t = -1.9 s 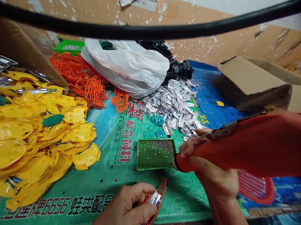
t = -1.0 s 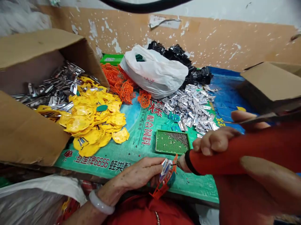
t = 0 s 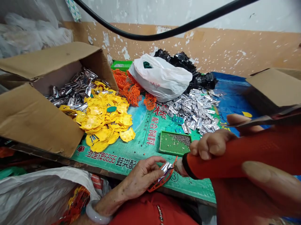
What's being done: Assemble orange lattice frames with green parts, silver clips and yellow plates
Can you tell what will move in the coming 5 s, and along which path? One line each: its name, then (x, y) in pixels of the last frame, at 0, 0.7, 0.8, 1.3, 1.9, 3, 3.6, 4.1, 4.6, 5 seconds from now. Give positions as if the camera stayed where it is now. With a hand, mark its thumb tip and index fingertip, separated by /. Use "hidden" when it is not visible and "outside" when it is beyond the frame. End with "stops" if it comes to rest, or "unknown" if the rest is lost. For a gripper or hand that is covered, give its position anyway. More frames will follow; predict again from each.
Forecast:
orange electric screwdriver: (254, 150) (239, 151) (240, 149) (238, 150) (236, 151) (248, 145) (257, 145) (256, 114) (217, 79) (217, 79)
orange lattice frame with green part and silver clips: (164, 175) (167, 167) (167, 166) (168, 167) (168, 167) (166, 172) (169, 167) (173, 163) (167, 164) (162, 160)
left hand: (166, 171)/(169, 166) (169, 176)/(168, 163) (170, 174)/(169, 164) (173, 175)/(171, 166) (173, 175)/(172, 166) (172, 177)/(173, 176) (172, 173)/(172, 166) (172, 172)/(171, 158) (161, 159)/(164, 151) (154, 150)/(158, 151)
right hand: (252, 163)/(239, 120) (223, 160)/(222, 121) (220, 161)/(218, 121) (217, 159)/(215, 123) (211, 163)/(206, 147) (177, 166)/(184, 143) (226, 156)/(228, 119) (209, 125)/(213, 124) unknown

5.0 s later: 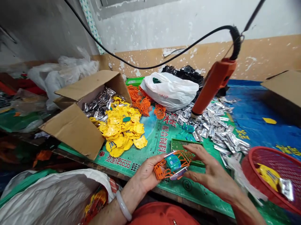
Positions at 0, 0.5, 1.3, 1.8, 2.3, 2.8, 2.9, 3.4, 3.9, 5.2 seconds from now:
orange lattice frame with green part and silver clips: (172, 165) (170, 164) (150, 177) (141, 166) (158, 168) (161, 154) (161, 155) (161, 160) (161, 161) (164, 184)
yellow plastic plate: (140, 142) (140, 142) (140, 142) (155, 141) (165, 157) (174, 152) (177, 154) (184, 163) (181, 164) (170, 162)
left hand: (164, 155)/(168, 156) (164, 157)/(168, 153) (149, 169)/(150, 156) (141, 161)/(142, 148) (166, 170)/(171, 155) (166, 168)/(178, 152) (168, 169)/(181, 153) (174, 171)/(182, 158) (176, 173)/(183, 160) (168, 159)/(171, 165)
right hand: (183, 170)/(181, 148) (180, 162)/(180, 143) (143, 148)/(141, 146) (161, 145)/(157, 148) (170, 163)/(160, 145) (174, 163)/(175, 144) (177, 166)/(181, 142) (187, 181)/(185, 151) (183, 180)/(183, 152) (170, 165)/(169, 157)

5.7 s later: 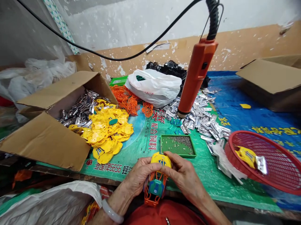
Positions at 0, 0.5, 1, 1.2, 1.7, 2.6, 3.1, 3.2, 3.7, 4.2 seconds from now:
orange electric screwdriver: (197, 76) (197, 76) (197, 76) (197, 76) (178, 99) (183, 104) (203, 85) stops
left hand: (164, 166)/(166, 166) (164, 162)/(167, 161) (162, 159)/(164, 161) (163, 159)/(165, 162) (162, 159)/(163, 163) (163, 158)/(164, 161) (161, 158)/(163, 160) stops
right hand: (161, 166)/(160, 154) (161, 167)/(161, 153) (191, 144)/(196, 132) (193, 105)/(206, 87) (166, 114)/(170, 112) (167, 119)/(172, 118) (173, 143)/(172, 132) (169, 157)/(168, 142) (180, 157)/(181, 143) (181, 158)/(180, 147)

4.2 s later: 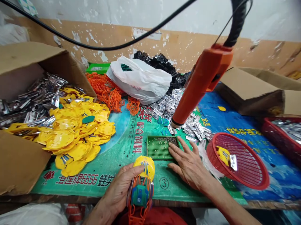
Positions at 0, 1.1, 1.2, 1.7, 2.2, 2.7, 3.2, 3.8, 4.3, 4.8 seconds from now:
orange electric screwdriver: (200, 83) (200, 83) (200, 83) (200, 83) (193, 71) (195, 116) (195, 118) (198, 118) (222, 132) (211, 140)
orange lattice frame with green part and silver clips: (140, 196) (143, 195) (143, 195) (143, 196) (144, 197) (145, 196) (146, 195) (147, 196) stops
yellow plastic plate: (144, 168) (146, 168) (147, 169) (147, 169) (147, 170) (149, 169) (150, 169) stops
left hand: (146, 166)/(149, 168) (149, 166)/(150, 168) (150, 166)/(152, 167) (150, 166)/(152, 169) (150, 168)/(152, 170) (152, 167)/(153, 170) (152, 167)/(153, 170) (154, 166)/(155, 170) stops
right hand: (168, 163)/(167, 149) (170, 159)/(171, 153) (170, 158)/(170, 152) (185, 151)/(183, 142) (166, 95)/(171, 81) (168, 126)/(174, 125) (168, 127)/(174, 127) (170, 127)/(176, 128) (189, 137)/(199, 113) (177, 149)/(188, 123)

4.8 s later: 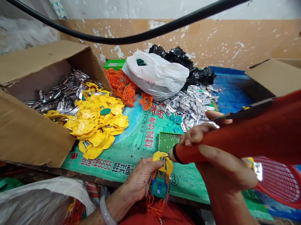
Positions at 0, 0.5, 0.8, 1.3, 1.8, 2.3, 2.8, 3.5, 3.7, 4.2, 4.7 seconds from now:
orange electric screwdriver: (245, 136) (241, 133) (243, 136) (245, 140) (254, 143) (229, 115) (221, 115) (216, 116) (222, 115) (237, 145) (242, 143)
orange lattice frame with green part and silver clips: (159, 189) (158, 189) (159, 189) (159, 191) (159, 191) (160, 186) (160, 185) (160, 185) (160, 182) stops
left hand: (167, 161)/(168, 164) (167, 162)/(168, 164) (168, 162)/(169, 163) (168, 163)/(169, 166) (167, 163)/(169, 165) (165, 164)/(166, 164) (165, 164)/(166, 164) (166, 162)/(166, 162) (165, 160)/(165, 160) stops
right hand: (196, 144)/(212, 118) (193, 147)/(202, 118) (189, 148)/(198, 118) (180, 152)/(194, 126) (189, 153)/(202, 122) (187, 124)/(194, 124) (185, 124)/(191, 124) (182, 124)/(189, 127) (186, 123)/(194, 123) (212, 155)/(221, 119) (202, 158)/(211, 121)

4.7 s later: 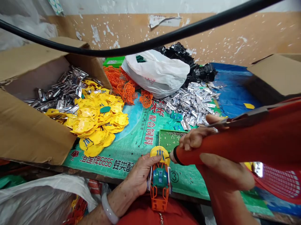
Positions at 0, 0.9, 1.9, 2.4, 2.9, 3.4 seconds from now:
orange electric screwdriver: (245, 139) (254, 148) (230, 111) (220, 112) (220, 113) (265, 134)
yellow plastic plate: (160, 156) (159, 157) (160, 157) (161, 158) (163, 160) (165, 160)
right hand: (202, 155)/(212, 117) (189, 156)/(200, 129) (189, 120)/(196, 119) (185, 119)/(192, 119) (185, 119)/(194, 120) (225, 144)/(238, 107)

